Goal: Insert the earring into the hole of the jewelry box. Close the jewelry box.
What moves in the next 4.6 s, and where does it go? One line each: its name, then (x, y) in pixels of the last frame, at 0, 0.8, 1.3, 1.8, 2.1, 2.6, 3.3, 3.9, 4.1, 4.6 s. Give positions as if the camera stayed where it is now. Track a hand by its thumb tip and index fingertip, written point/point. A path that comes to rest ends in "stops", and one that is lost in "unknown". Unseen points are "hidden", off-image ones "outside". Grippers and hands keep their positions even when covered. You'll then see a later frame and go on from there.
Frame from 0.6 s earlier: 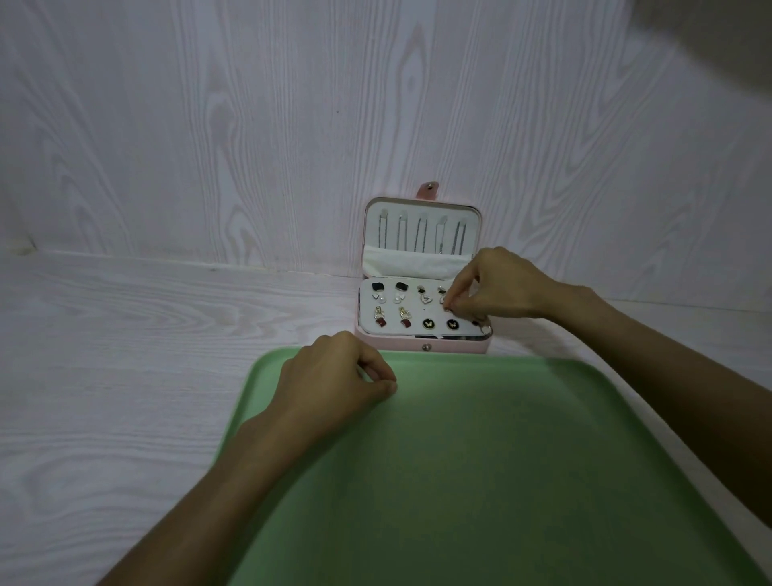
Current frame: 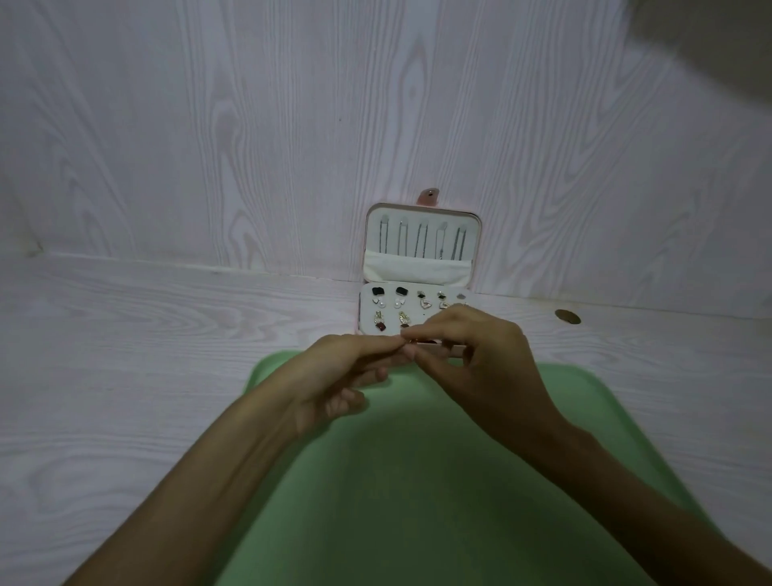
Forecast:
pink jewelry box: (421, 294) (421, 294) (421, 294) (421, 294) (421, 294) (421, 294) (421, 299) (428, 298) (431, 303) (428, 314)
small stud earring: (405, 342) (424, 309) (423, 312) (428, 306) (427, 308) (424, 315) (424, 315) (424, 315) (424, 315) hidden
left hand: (404, 342)/(411, 351) (371, 318)/(390, 329) (350, 344)/(360, 317) (358, 343)/(364, 312) (361, 341)/(362, 309) (349, 313)/(347, 281) (384, 198)/(384, 193) (390, 216)/(393, 207) (387, 244)/(395, 234) (360, 340)/(383, 322)
right hand: (407, 349)/(396, 333) (425, 311)/(433, 318) (419, 308)/(424, 308) (424, 296)/(432, 306) (423, 297)/(432, 317) (493, 239)/(489, 250) (469, 210)/(465, 205) (486, 242)/(474, 219) (488, 269)/(474, 241) (485, 344)/(475, 321)

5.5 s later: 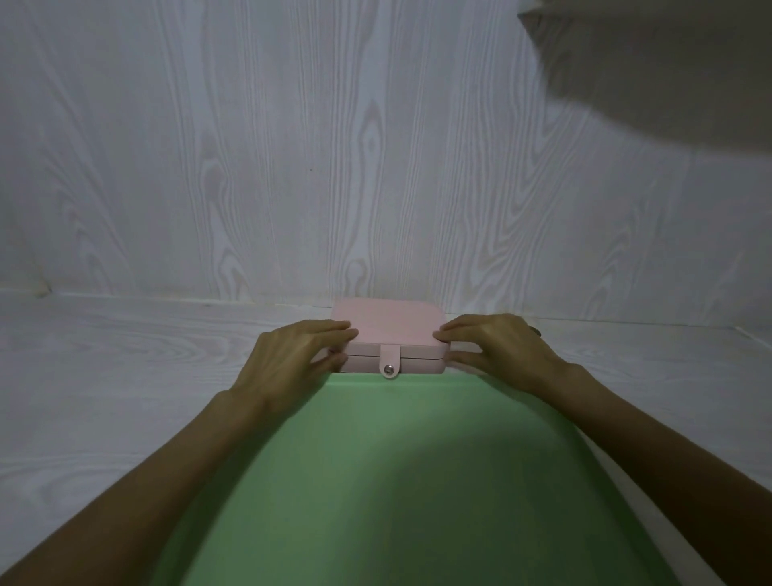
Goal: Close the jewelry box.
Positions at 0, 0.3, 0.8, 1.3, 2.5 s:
left hand: (345, 351)/(354, 328) (349, 345)/(358, 330) (379, 359)/(379, 319) (400, 355)/(389, 309) (403, 359)/(386, 314)
right hand: (448, 356)/(438, 335) (450, 352)/(439, 327) (432, 334)/(429, 319) (393, 355)/(399, 306) (390, 358)/(398, 310)

